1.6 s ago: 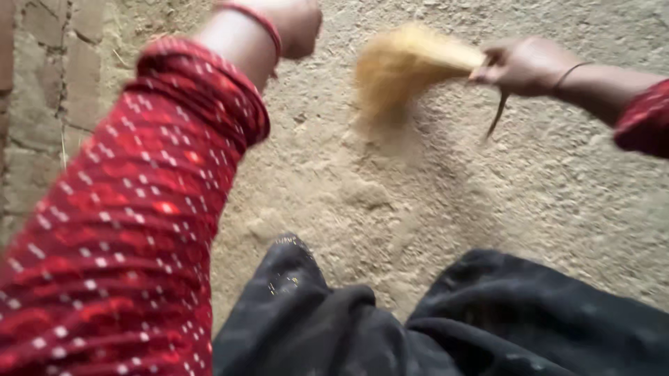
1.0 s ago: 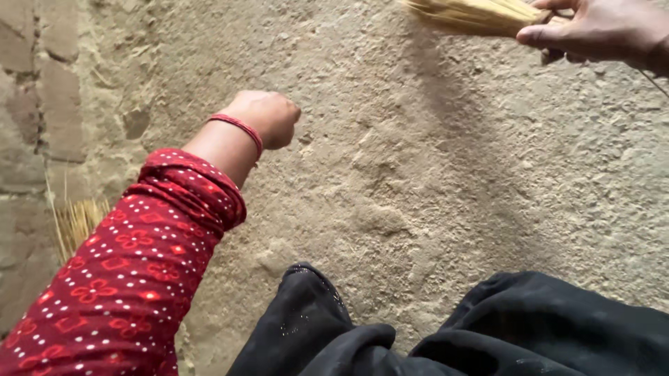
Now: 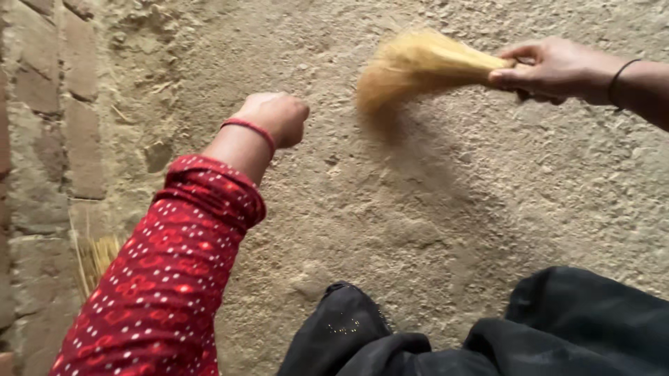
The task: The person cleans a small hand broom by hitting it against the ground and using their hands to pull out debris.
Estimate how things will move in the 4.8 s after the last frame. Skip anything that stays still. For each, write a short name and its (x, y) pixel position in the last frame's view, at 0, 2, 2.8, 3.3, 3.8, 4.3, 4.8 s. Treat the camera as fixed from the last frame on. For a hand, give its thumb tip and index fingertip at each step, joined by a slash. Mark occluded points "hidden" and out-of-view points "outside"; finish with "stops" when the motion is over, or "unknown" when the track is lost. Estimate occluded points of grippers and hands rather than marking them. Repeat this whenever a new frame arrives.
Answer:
small straw hand broom: (439, 65) (252, 244) (172, 103) (128, 96) (128, 131) (216, 180) (292, 146)
left hand: (291, 125)/(291, 127) (146, 188)/(122, 151) (127, 221)/(115, 212) (84, 209)/(82, 200) (99, 185)/(93, 174) (134, 159)/(107, 132) (219, 143)/(226, 121)
right hand: (492, 91)/(493, 79) (306, 214)/(288, 205) (211, 132)/(211, 121) (177, 122)/(168, 116) (187, 114)/(179, 114) (259, 146)/(252, 153) (341, 126)/(337, 128)

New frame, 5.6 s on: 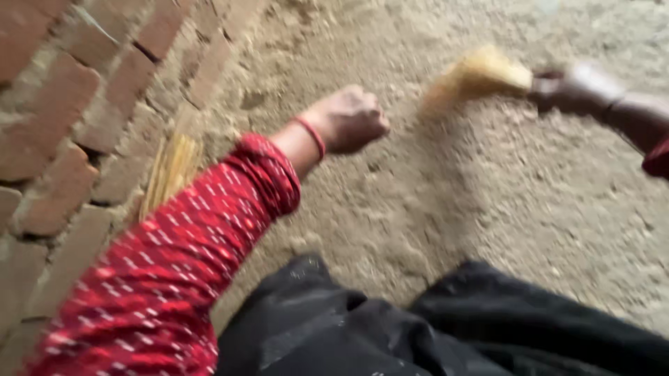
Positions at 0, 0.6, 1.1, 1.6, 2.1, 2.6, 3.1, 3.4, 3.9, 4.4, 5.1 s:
small straw hand broom: (489, 77) (527, 66) (509, 33) (470, 195) (494, 201) (479, 206) (478, 200) (430, 42) (375, 61) (360, 89) (377, 30)
left hand: (369, 126)/(362, 131) (478, 62)/(465, 74) (481, 87)/(465, 83) (438, 150)/(440, 157) (462, 163)/(467, 170) (443, 161)/(461, 170) (421, 175)/(451, 153) (402, 71)/(403, 51) (351, 87)/(348, 71) (323, 113)/(327, 99) (374, 85)/(380, 90)
right hand: (520, 108)/(516, 95) (563, 93)/(561, 79) (507, 84)/(513, 78) (609, 105)/(598, 108) (587, 82)/(577, 84) (577, 109)/(568, 110) (557, 127)/(553, 130) (543, 129)/(541, 130) (497, 123)/(497, 123) (451, 116)/(449, 118) (374, 93)/(375, 107)

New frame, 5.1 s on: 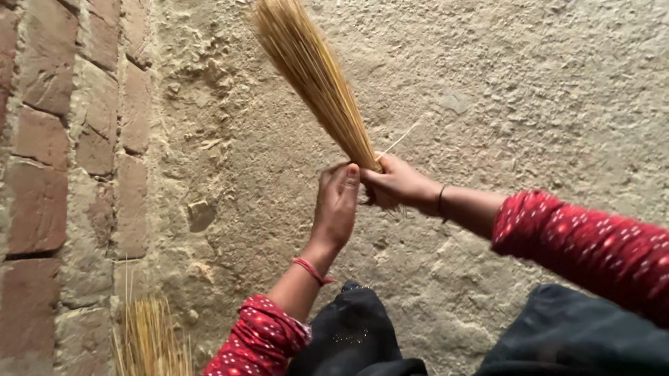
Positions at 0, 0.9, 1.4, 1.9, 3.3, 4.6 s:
small straw hand broom: (322, 94) (340, 162) (296, 176) (278, 190) (252, 148) (184, 177)
left hand: (350, 169)/(353, 160) (252, 160)/(246, 147) (236, 153)/(237, 139) (231, 145)/(234, 134) (229, 143)/(235, 135) (230, 127)/(242, 124)
right hand: (352, 174)/(354, 180) (388, 168)/(388, 153) (340, 167)/(341, 180) (310, 188)/(302, 188) (285, 159)/(278, 153) (232, 168)/(219, 159)

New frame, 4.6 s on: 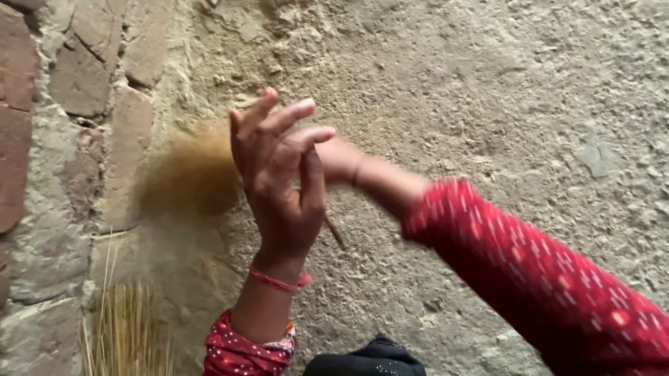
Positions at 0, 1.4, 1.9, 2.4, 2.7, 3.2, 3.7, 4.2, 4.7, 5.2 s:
small straw hand broom: (209, 162) (602, 246) (632, 221) (644, 288) (574, 198) (633, 261) (644, 334) outside outside outside
left hand: (307, 141)/(328, 142) (623, 332)/(651, 307) outside/(599, 272) (581, 342)/(577, 313) (517, 211)/(507, 194) (560, 248)/(531, 240) (575, 321)/(574, 290) outside outside outside
right hand: (276, 165)/(261, 146) outside outside outside outside outside outside outside outside outside

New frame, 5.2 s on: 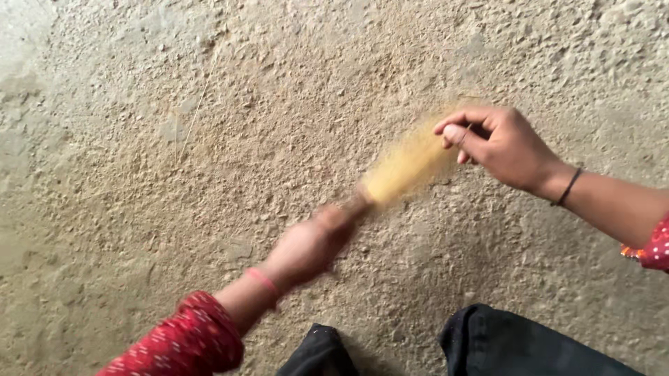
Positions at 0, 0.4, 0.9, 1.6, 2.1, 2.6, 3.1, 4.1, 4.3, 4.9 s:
small straw hand broom: (402, 172) (231, 119) (288, 124) (540, 93) (481, 110) (634, 123) (643, 124) outside (485, 110) (378, 79)
left hand: (348, 249)/(355, 224) (238, 198)/(219, 174) (285, 182)/(275, 163) (513, 160)/(496, 133) (518, 156)/(505, 127) (529, 151)/(527, 121) (502, 143)/(504, 124) (473, 140)/(481, 130) (494, 157)/(478, 142) (383, 119)/(381, 108)
right hand: (448, 133)/(437, 135) (417, 159)/(410, 161) (461, 161)/(451, 163) (514, 179)/(498, 183) (525, 174)/(508, 190) (655, 199)/(633, 203) (666, 180)/(649, 187) outside/(642, 168) (505, 165)/(490, 181) (513, 188)/(495, 182)

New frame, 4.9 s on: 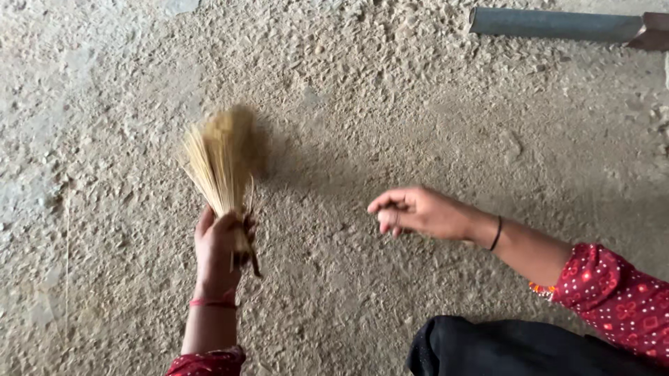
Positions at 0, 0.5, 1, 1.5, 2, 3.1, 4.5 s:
small straw hand broom: (225, 178) (279, 187) (327, 192) (323, 280) (291, 262) (389, 226) (356, 110)
left hand: (247, 211)/(244, 198) (286, 236)/(279, 222) (318, 239)/(308, 221) (259, 202)/(234, 178) (225, 203)/(228, 180) (406, 272)/(392, 269) (419, 150)/(424, 165)
right hand: (382, 222)/(373, 217) (396, 210)/(385, 209) (399, 207)/(389, 208) (382, 302)/(381, 292) (355, 271)/(341, 255) (436, 240)/(425, 227) (423, 179)/(414, 166)

